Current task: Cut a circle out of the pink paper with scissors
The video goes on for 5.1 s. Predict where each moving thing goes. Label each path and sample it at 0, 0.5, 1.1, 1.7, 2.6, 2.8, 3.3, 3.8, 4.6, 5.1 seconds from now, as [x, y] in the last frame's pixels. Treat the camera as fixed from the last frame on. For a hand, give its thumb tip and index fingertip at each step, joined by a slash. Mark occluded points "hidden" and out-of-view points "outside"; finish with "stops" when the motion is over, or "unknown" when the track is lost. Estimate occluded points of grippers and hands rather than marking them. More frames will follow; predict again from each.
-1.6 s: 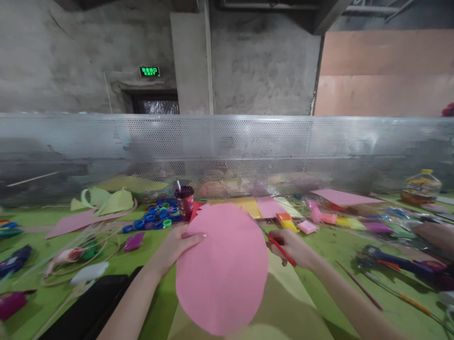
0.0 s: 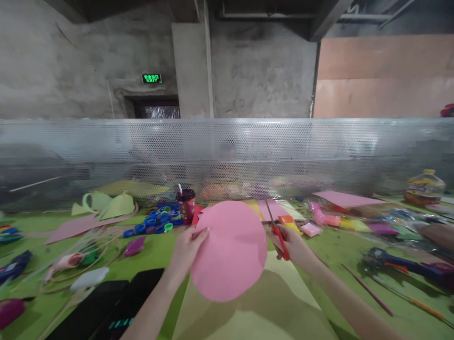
right hand: [268, 236]/[272, 238] [273, 245]/[275, 244] [271, 246]/[269, 244] [273, 245]/[271, 244] [271, 244]/[270, 246] stops

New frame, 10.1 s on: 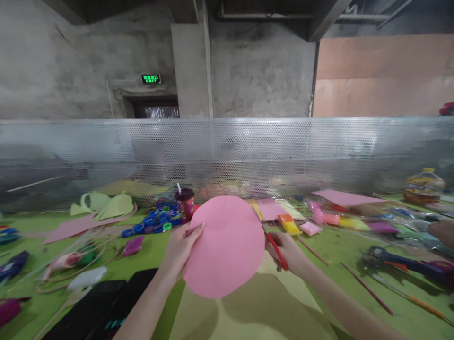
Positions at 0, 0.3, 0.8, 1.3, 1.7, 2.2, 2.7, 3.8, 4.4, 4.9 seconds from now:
pink paper circle: [224, 246] [223, 245] [223, 239] [223, 239] [223, 239] [221, 240] [223, 244] [227, 278] stops
red-handled scissors: [270, 238] [270, 237] [269, 238] [269, 238] [269, 238] [269, 240] [270, 235] [280, 244] stops
left hand: [205, 223]/[207, 224] [204, 223]/[205, 223] [202, 222]/[204, 223] [202, 222]/[204, 222] [202, 222]/[203, 221] [200, 221]/[201, 222] [204, 223]/[204, 224] [215, 236]/[215, 242] stops
right hand: [265, 243]/[265, 250] [265, 241]/[267, 248] [263, 243]/[266, 249] [262, 243]/[267, 250] [265, 244]/[268, 250] [265, 246]/[270, 252] [265, 241]/[271, 246] [276, 250]/[277, 251] stops

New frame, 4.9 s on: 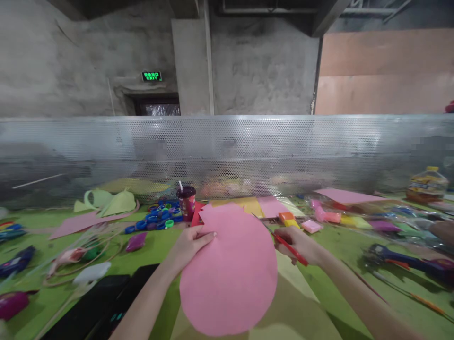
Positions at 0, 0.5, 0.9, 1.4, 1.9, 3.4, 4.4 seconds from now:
pink paper circle: [228, 273] [228, 272] [227, 273] [222, 275] [219, 276] [223, 267] [224, 268]

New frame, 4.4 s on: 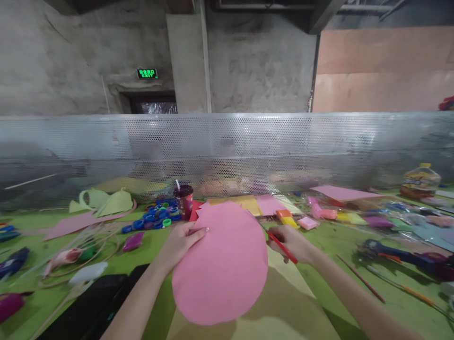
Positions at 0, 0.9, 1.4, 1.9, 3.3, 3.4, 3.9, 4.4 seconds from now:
pink paper circle: [221, 265] [219, 266] [219, 269] [227, 281] [223, 243] [223, 242] stops
red-handled scissors: [274, 238] [275, 240] [271, 234] [265, 233] [278, 218] [278, 222] [272, 232] [273, 232]
left hand: [209, 228]/[210, 231] [208, 229]/[208, 234] [208, 230]/[209, 232] [220, 241]/[219, 234] [205, 222]/[203, 222] [204, 222]/[203, 221] stops
right hand: [270, 243]/[276, 245] [275, 245]/[278, 247] [270, 250]/[280, 240] [257, 238]/[257, 237] [269, 223]/[273, 227] [270, 228]/[273, 228] [267, 240]/[264, 239] [267, 240]/[265, 240]

